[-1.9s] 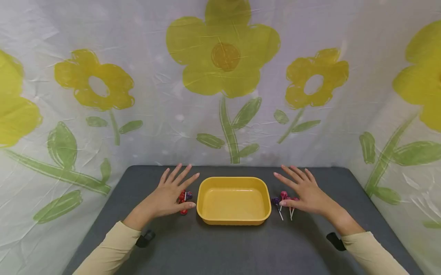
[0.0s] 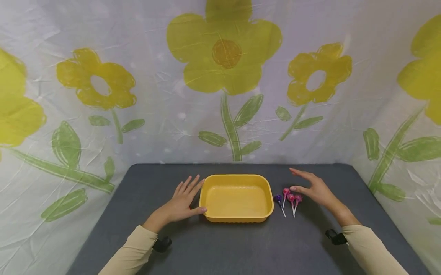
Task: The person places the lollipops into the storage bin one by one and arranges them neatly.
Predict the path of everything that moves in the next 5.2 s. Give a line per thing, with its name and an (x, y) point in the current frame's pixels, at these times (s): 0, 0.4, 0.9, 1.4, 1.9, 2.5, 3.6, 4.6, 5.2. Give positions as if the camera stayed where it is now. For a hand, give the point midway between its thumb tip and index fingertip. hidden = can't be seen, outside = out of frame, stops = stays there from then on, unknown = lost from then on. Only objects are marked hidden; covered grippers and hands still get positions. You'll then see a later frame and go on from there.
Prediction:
pink lollipop: (298, 202) (298, 202) (298, 202) (297, 201) (298, 200) (296, 186) (261, 169) (228, 180) (221, 188)
right hand: (286, 178) (291, 185) (291, 193) (291, 195) (292, 194) (289, 181) (253, 164) (224, 175) (217, 184)

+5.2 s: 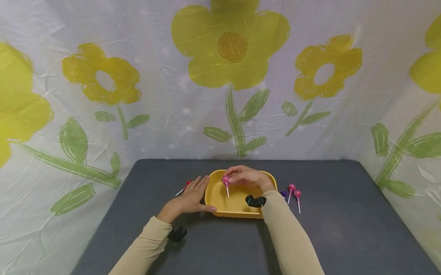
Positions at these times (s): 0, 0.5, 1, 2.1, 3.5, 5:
pink lollipop: (226, 183) (221, 189) (219, 190) stops
right hand: (222, 179) (218, 186) (216, 185) (214, 187) (212, 187) (214, 179)

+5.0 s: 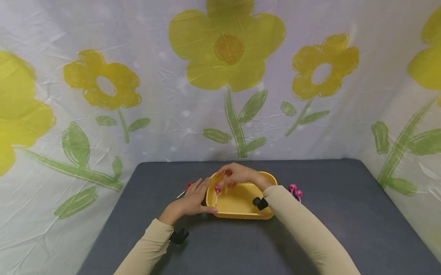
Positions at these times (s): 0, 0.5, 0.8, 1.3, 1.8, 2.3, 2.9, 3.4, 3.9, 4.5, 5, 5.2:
right hand: (215, 180) (228, 172) (242, 168) (256, 165) (270, 168) (285, 173) (293, 179) (294, 189) stops

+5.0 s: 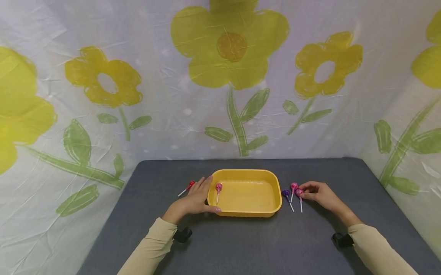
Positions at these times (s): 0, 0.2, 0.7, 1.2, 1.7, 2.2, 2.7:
pink lollipop: (300, 195) (301, 195) (304, 190) (302, 180) (293, 176) (276, 173) (259, 171)
right hand: (295, 191) (295, 191) (298, 185) (295, 176) (285, 173) (269, 169) (253, 167)

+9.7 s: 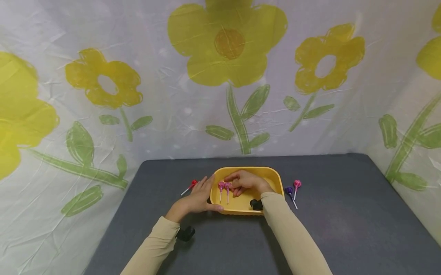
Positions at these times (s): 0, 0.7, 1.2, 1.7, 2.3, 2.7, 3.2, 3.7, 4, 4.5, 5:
right hand: (223, 183) (224, 185) (224, 184) (225, 185) (232, 177) (244, 170) (262, 167) (280, 168) (288, 168) (293, 171) (294, 178)

